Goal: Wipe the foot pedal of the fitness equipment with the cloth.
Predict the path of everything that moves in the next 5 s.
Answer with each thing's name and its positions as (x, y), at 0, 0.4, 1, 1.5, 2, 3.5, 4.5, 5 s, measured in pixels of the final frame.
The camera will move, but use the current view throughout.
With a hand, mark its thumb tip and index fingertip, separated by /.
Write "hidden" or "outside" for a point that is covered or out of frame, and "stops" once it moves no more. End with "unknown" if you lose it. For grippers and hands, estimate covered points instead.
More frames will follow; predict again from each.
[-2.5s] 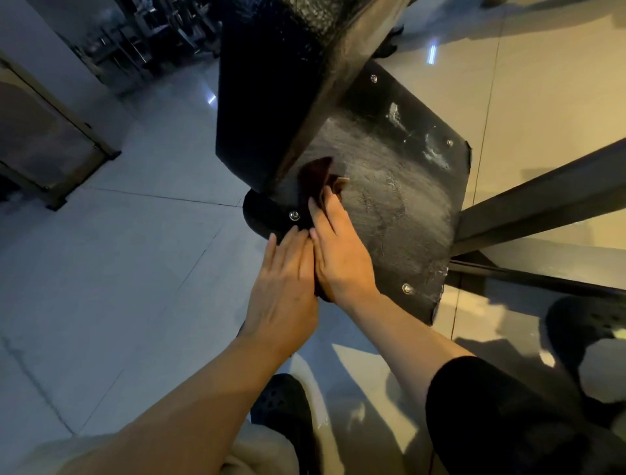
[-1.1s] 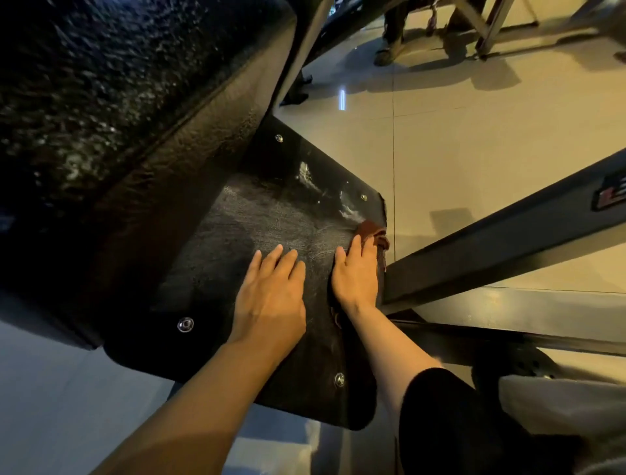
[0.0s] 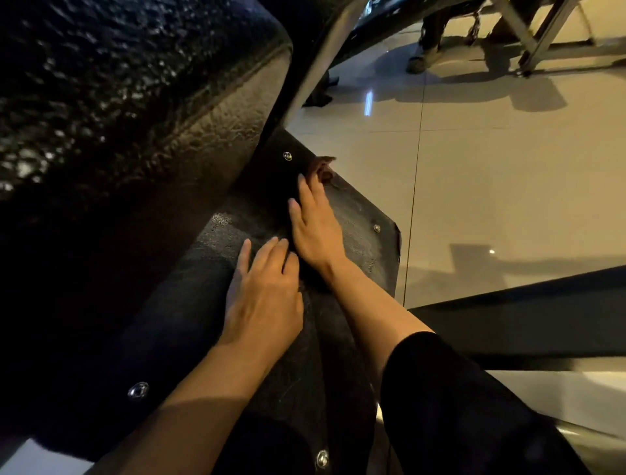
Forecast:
dark red cloth: (320, 172) (370, 205) (328, 154) (375, 193) (373, 219) (312, 168) (302, 141) (255, 200)
left hand: (292, 301)/(285, 259) (276, 302)/(271, 253) (289, 288)/(283, 245) (327, 271)/(323, 226) (321, 285)/(319, 237) (262, 274)/(251, 239) (265, 261)/(261, 221) (236, 324)/(228, 290)
right hand: (293, 201)/(303, 176) (344, 211)/(355, 200) (310, 179)/(313, 168) (348, 207)/(355, 198) (346, 234)/(360, 218) (294, 204)/(291, 170) (279, 160)/(283, 134) (232, 231)/(220, 192)

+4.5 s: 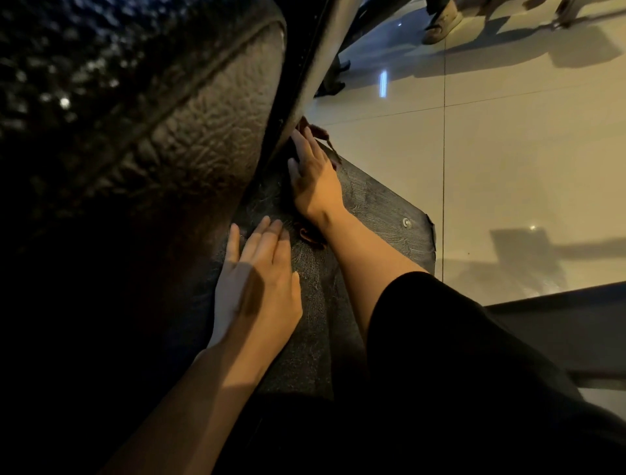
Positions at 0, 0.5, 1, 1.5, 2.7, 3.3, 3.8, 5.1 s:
dark red cloth: (315, 137) (270, 211) (329, 241) (311, 281) (386, 396) outside outside (288, 298)
left hand: (286, 274)/(279, 231) (261, 349)/(250, 310) (214, 467)/(205, 403) outside/(212, 437) outside/(315, 474) outside outside outside/(186, 429)
right hand: (293, 161)/(294, 132) (248, 247)/(231, 206) (330, 270)/(330, 233) (329, 322)/(316, 277) (394, 459)/(386, 395) outside outside (253, 312)/(277, 259)

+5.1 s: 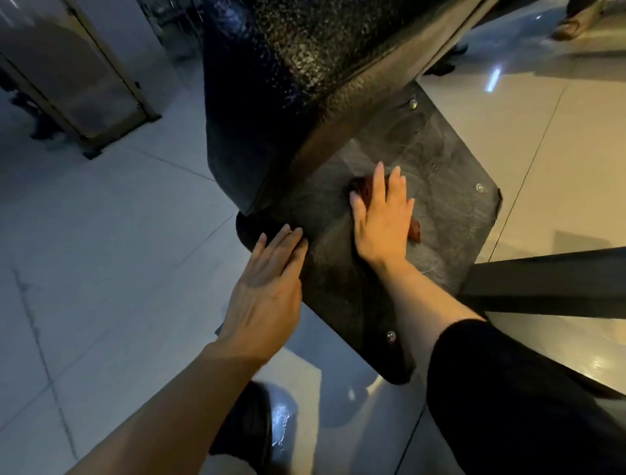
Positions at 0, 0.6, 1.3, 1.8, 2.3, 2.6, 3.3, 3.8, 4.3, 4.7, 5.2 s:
dark red cloth: (378, 198) (401, 195) (359, 177) (372, 140) (368, 159) (285, 214) (390, 262) (431, 296) (436, 272) (420, 229) (419, 195)
left hand: (295, 274)/(301, 241) (297, 279)/(292, 232) (315, 259)/(311, 220) (323, 242)/(319, 205) (306, 275)/(299, 233) (285, 293)/(280, 246) (289, 351)/(293, 294) (321, 375)/(334, 321) (323, 353)/(335, 300) (336, 305)/(337, 252) (355, 241)/(349, 183)
right hand: (353, 197)/(378, 169) (384, 191)/(403, 165) (326, 189)/(323, 158) (361, 141)/(372, 113) (358, 168)/(362, 142) (270, 230)/(264, 203) (387, 280)/(395, 248) (426, 312)/(439, 282) (439, 285)/(457, 265) (421, 239)/(433, 213) (415, 208)/(427, 181)

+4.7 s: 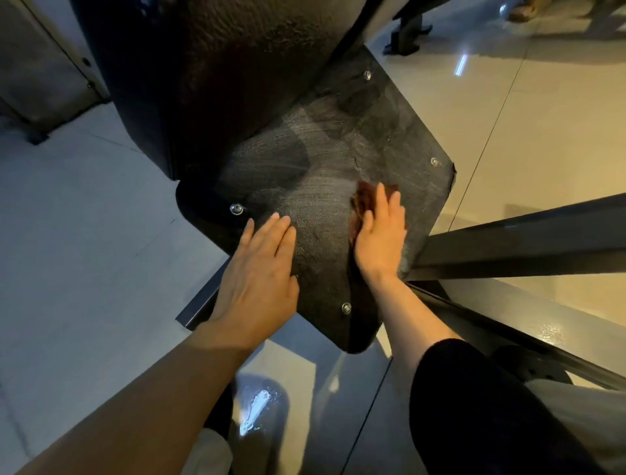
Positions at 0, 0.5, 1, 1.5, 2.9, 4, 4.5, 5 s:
dark red cloth: (373, 201) (372, 167) (372, 143) (370, 137) (374, 86) (404, 131) (371, 128) (378, 117)
left hand: (288, 277)/(287, 224) (304, 211)/(294, 152) (279, 213)/(275, 167) (286, 214)/(283, 167) (354, 189)/(352, 154) (363, 213)/(366, 179) (331, 196)/(334, 149) (330, 168)/(334, 129)
right hand: (373, 211)/(385, 185) (368, 180)/(380, 154) (368, 153)/(383, 128) (363, 145)/(377, 121) (361, 106)/(365, 72) (397, 147)/(407, 121) (364, 144)/(373, 114) (377, 131)/(387, 102)

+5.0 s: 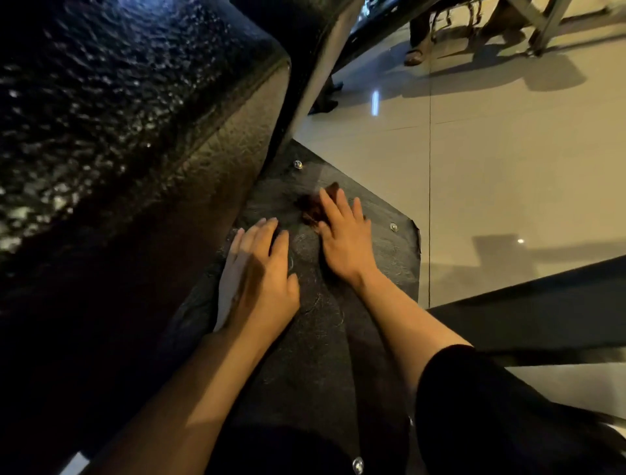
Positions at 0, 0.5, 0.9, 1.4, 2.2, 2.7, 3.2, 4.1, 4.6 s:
dark red cloth: (322, 204) (320, 168) (297, 160) (264, 233) (216, 290) (206, 326) (280, 367) (308, 422) (244, 359)
left hand: (285, 279)/(277, 236) (292, 262)/(280, 219) (291, 263)/(280, 221) (282, 344)/(268, 291) outside/(225, 400) outside/(201, 429) outside/(209, 460) outside outside/(124, 451)
right hand: (325, 219)/(326, 186) (320, 183)/(323, 153) (287, 185)/(276, 162) (269, 264)/(250, 229) (226, 320)/(205, 275) (193, 361)/(175, 311) (264, 397)/(268, 342) (316, 444)/(309, 387) (244, 379)/(238, 325)

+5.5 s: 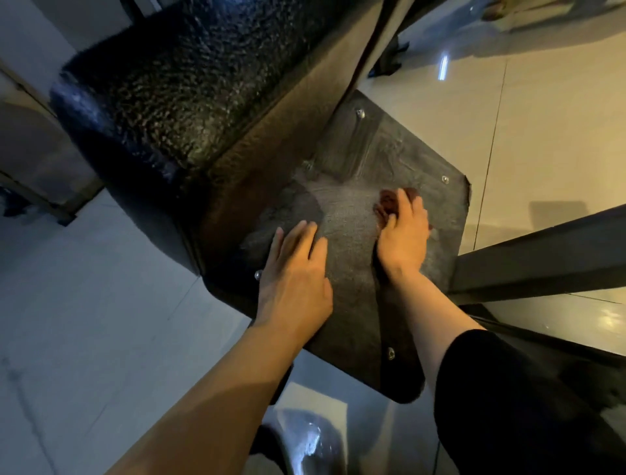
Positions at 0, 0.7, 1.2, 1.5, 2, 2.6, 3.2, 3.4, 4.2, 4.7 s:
dark red cloth: (395, 204) (331, 157) (353, 142) (425, 166) (413, 144) (432, 148) (452, 171) (370, 130) (425, 211) (391, 233)
left hand: (330, 267)/(326, 218) (331, 243)/(329, 201) (349, 228)/(346, 187) (360, 221)/(355, 184) (360, 211)/(356, 177) (373, 203)/(365, 167) (396, 211)/(390, 171) (362, 218)/(353, 174) (340, 270)/(332, 217) (317, 313)/(315, 259)
right hand: (394, 215)/(402, 189) (329, 175)/(323, 147) (347, 158)/(350, 131) (421, 172)/(424, 155) (410, 153)/(414, 134) (425, 155)/(436, 136) (437, 181)/(452, 161) (361, 155)/(360, 123) (418, 225)/(429, 201) (388, 253)/(396, 221)

